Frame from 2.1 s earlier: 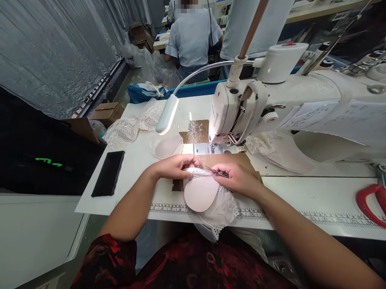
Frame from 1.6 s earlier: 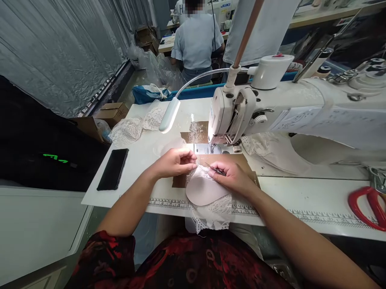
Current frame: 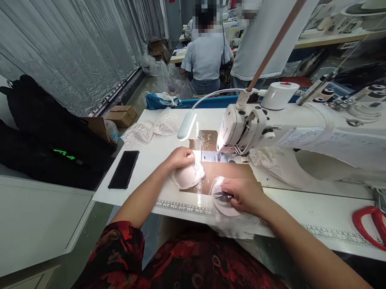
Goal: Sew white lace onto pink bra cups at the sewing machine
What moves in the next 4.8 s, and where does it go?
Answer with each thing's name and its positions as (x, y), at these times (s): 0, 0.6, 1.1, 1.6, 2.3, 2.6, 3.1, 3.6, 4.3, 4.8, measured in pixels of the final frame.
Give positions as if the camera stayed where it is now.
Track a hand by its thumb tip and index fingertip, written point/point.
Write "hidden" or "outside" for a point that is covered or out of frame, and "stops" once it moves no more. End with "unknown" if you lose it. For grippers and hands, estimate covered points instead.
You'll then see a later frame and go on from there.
black thread snips: (223, 195) (214, 169) (216, 167) (214, 171) (215, 171) (215, 173) (214, 175) (215, 169) (215, 169) (213, 172)
pink bra cup with white lace: (188, 174) (193, 184) (194, 187) (196, 188) (196, 189) (196, 191) (197, 193) (199, 189) stops
left hand: (194, 160)/(193, 159) (203, 170)/(206, 160) (209, 173)/(207, 176) (211, 175)/(208, 178) (208, 175)/(208, 177) (210, 177)/(205, 181) (209, 178)/(209, 179) (203, 174)/(205, 166) (210, 172)/(211, 174) (212, 175)/(201, 178)
right hand: (230, 198)/(228, 202) (206, 172)/(209, 178) (217, 168)/(209, 166) (211, 171)/(210, 174) (214, 173)/(212, 173) (209, 175)/(208, 176) (206, 174)/(205, 168) (206, 171)/(209, 176) (215, 171)/(209, 167) (211, 172)/(211, 174)

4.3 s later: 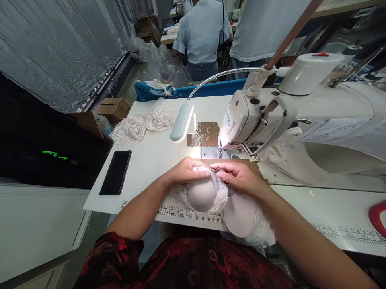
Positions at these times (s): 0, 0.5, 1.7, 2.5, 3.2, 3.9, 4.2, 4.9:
black thread snips: (217, 170) (215, 173) (176, 151) (243, 178) (360, 217) (332, 213) (300, 203) (306, 207)
pink bra cup with white lace: (243, 217) (243, 217) (161, 162) (126, 130) (132, 131) stops
pink bra cup with white lace: (201, 193) (201, 197) (146, 124) (161, 120) stops
pink bra cup with white lace: (289, 162) (289, 162) (289, 162) (289, 162) (302, 198) (236, 201) (187, 188) (178, 201)
pink bra cup with white lace: hidden hidden hidden hidden (299, 196) (233, 195) (186, 182) (177, 194)
left hand: (212, 175)/(213, 175) (214, 179)/(201, 181) (133, 139)/(135, 138) (147, 135)/(143, 122) (274, 226)/(294, 193) (252, 217)/(243, 186) (194, 186)/(184, 170) (177, 197)/(174, 190)
right hand: (217, 173)/(210, 168) (213, 174)/(213, 175) (176, 150)/(172, 150) (241, 176)/(234, 172) (322, 204)/(307, 197) (318, 209)/(299, 195) (293, 201)/(287, 187) (178, 197)/(181, 191)

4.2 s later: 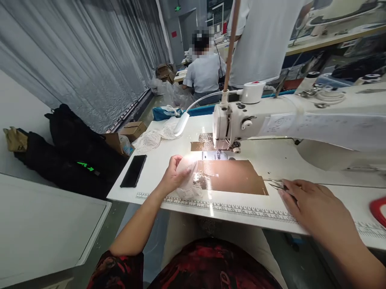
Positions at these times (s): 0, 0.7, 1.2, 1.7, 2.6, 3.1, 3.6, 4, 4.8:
black thread snips: (286, 191) (296, 192) stops
pink bra cup with white lace: (187, 175) (178, 182) (213, 208) (208, 214) (200, 225) (202, 205) (210, 205) (201, 196) (201, 208)
pink bra cup with white lace: (187, 173) (182, 179) (190, 182) (162, 148) stops
left hand: (191, 170)/(185, 163) (178, 177)/(177, 175) (176, 174)/(175, 180) (180, 190)/(182, 173) (201, 228)/(205, 187) (199, 204)/(204, 202) (188, 205)/(187, 206) (205, 207)/(208, 191) (202, 213)/(204, 204)
right hand: (281, 191)/(279, 182) (178, 174)/(181, 174) (212, 190)/(209, 184) unknown

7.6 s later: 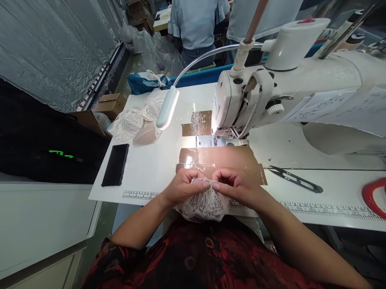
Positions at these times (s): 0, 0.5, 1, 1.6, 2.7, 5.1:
pink bra cup with white lace: (205, 201) (194, 149) (202, 163) (200, 152) (195, 146) (139, 149)
left hand: (210, 183)/(203, 186) (207, 150)/(203, 156) (221, 162)/(219, 159) (212, 151)/(216, 146) (204, 152)/(204, 138) (181, 207)/(185, 174)
right hand: (211, 185)/(218, 189) (236, 161)/(228, 162) (226, 163)/(220, 163) (227, 156)/(218, 152) (228, 159)/(214, 153) unknown

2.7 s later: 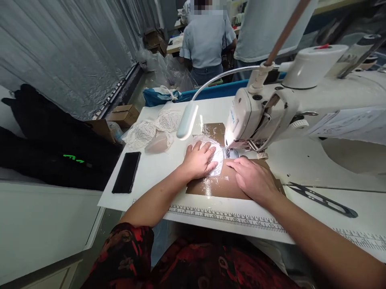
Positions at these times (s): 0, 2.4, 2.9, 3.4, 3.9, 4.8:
pink bra cup with white lace: (206, 157) (150, 157) stops
pink bra cup with white lace: (158, 144) hidden (222, 216) (225, 223) (223, 211) (223, 225)
left hand: (216, 163)/(215, 149) (194, 222)/(199, 185) (207, 268)/(226, 228) (205, 236)/(210, 221) (197, 211)/(200, 220) (226, 225)/(225, 219)

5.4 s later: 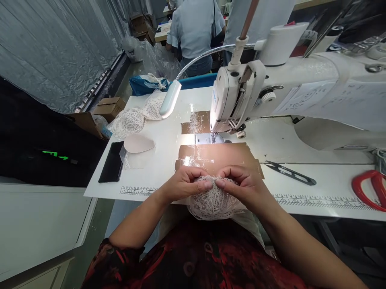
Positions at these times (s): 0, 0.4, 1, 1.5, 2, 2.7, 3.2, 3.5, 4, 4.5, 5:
pink bra cup with white lace: (212, 198) (185, 164) (197, 147) (199, 148) (198, 144) (200, 168) (200, 175) (200, 169) (198, 167) (204, 168) (200, 164)
left hand: (213, 185)/(210, 188) (175, 147)/(173, 155) (211, 159)/(210, 161) (212, 150)/(214, 146) (210, 145)/(214, 141) (200, 158)/(210, 155) (202, 160)/(199, 158) (201, 149)/(189, 142) (195, 142)/(198, 139) (212, 157)/(214, 149) (207, 155)/(214, 144)
right hand: (215, 180)/(219, 185) (233, 164)/(230, 164) (223, 152)/(214, 154) (224, 154)/(216, 153) (227, 153)/(215, 149) (226, 152)/(215, 149) (218, 160)/(209, 160) (218, 161)/(209, 159) (221, 159)/(212, 160) (224, 153)/(216, 151) (225, 153)/(216, 151)

